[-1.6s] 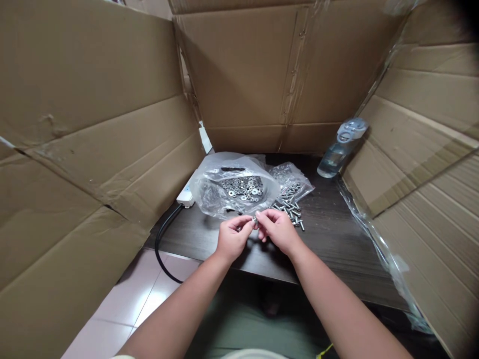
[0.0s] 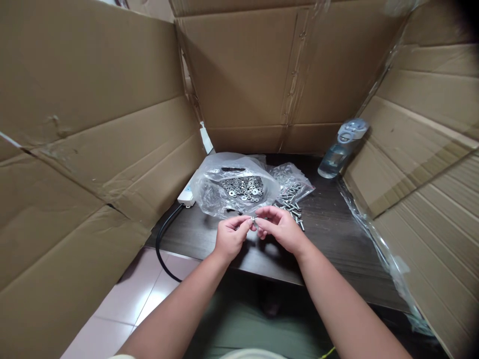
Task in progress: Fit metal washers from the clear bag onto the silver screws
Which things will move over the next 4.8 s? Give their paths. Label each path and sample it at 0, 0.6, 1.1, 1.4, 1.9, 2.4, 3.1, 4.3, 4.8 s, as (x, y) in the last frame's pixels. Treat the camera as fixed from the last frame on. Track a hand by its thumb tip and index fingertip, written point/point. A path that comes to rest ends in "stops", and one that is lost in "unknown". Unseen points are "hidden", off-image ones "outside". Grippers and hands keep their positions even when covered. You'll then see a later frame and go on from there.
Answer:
silver screw: (253, 220) (253, 220) (253, 221) (253, 221) (252, 222) (255, 223) (233, 224) hidden hidden
silver screw: hidden hidden hidden hidden hidden hidden (259, 218) (243, 225) (231, 217)
left hand: (252, 221)/(255, 221) (252, 222)/(256, 222) (253, 222)/(256, 223) (252, 221)/(256, 222) (253, 222)/(257, 227) (255, 222)/(257, 225) (226, 208)/(241, 210) (245, 227)/(247, 224) (229, 218)/(230, 215)
right hand: (257, 219)/(256, 219) (255, 222)/(255, 225) (256, 221)/(255, 226) (257, 221)/(255, 221) (257, 218)/(256, 229) (257, 220)/(261, 229) (259, 217)/(256, 224) (250, 228)/(240, 224) unknown

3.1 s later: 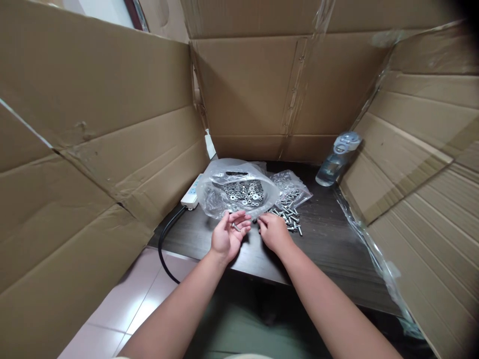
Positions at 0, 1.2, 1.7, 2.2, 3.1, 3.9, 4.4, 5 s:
silver screw: (259, 221) (244, 227) (233, 220) (232, 218) (234, 220) (230, 221) (231, 219) (239, 221)
left hand: (229, 211)/(243, 213) (246, 229)/(248, 226) (232, 220)/(232, 218) (232, 220)/(232, 219) (233, 220)/(237, 220) (230, 222)/(232, 224) (228, 220)/(230, 223) (235, 224)/(237, 223)
right hand: (259, 221)/(256, 227) (251, 230)/(242, 226) unknown

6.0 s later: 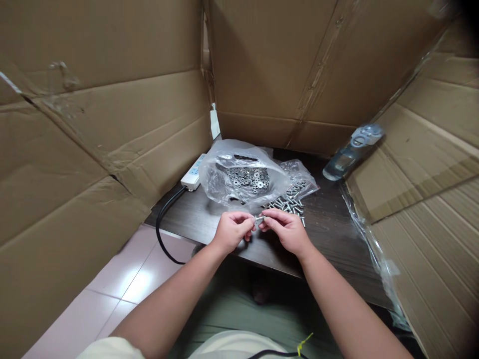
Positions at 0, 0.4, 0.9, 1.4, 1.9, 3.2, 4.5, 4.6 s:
right hand: (267, 220)/(262, 216) (266, 220)/(260, 217) (264, 218)/(260, 219) (264, 218)/(261, 216) (265, 215)/(263, 225) (267, 216)/(263, 225) (272, 211)/(265, 219) (267, 224)/(264, 216)

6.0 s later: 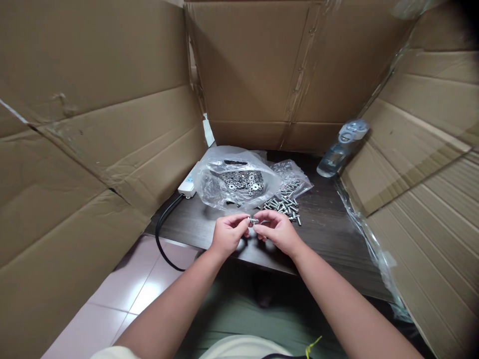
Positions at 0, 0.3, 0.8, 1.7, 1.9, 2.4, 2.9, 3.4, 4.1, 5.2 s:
right hand: (255, 228)/(255, 218) (261, 215)/(257, 217) (259, 219)/(257, 216) (261, 214)/(259, 216) (256, 220)/(258, 224) (258, 214)/(258, 228) (258, 213)/(258, 228) (259, 211)/(258, 227) (256, 222)/(255, 217) (256, 225)/(255, 220)

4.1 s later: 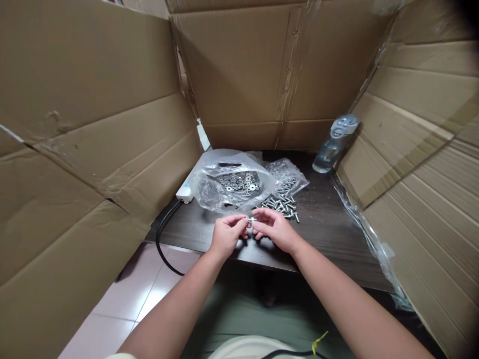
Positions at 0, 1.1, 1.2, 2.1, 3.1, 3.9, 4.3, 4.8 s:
right hand: (253, 222)/(252, 217) (252, 225)/(253, 220) (252, 221)/(253, 225) (252, 224)/(253, 219) (252, 223)/(253, 218) (257, 211)/(255, 224) (254, 214)/(255, 228) (254, 213)/(254, 228)

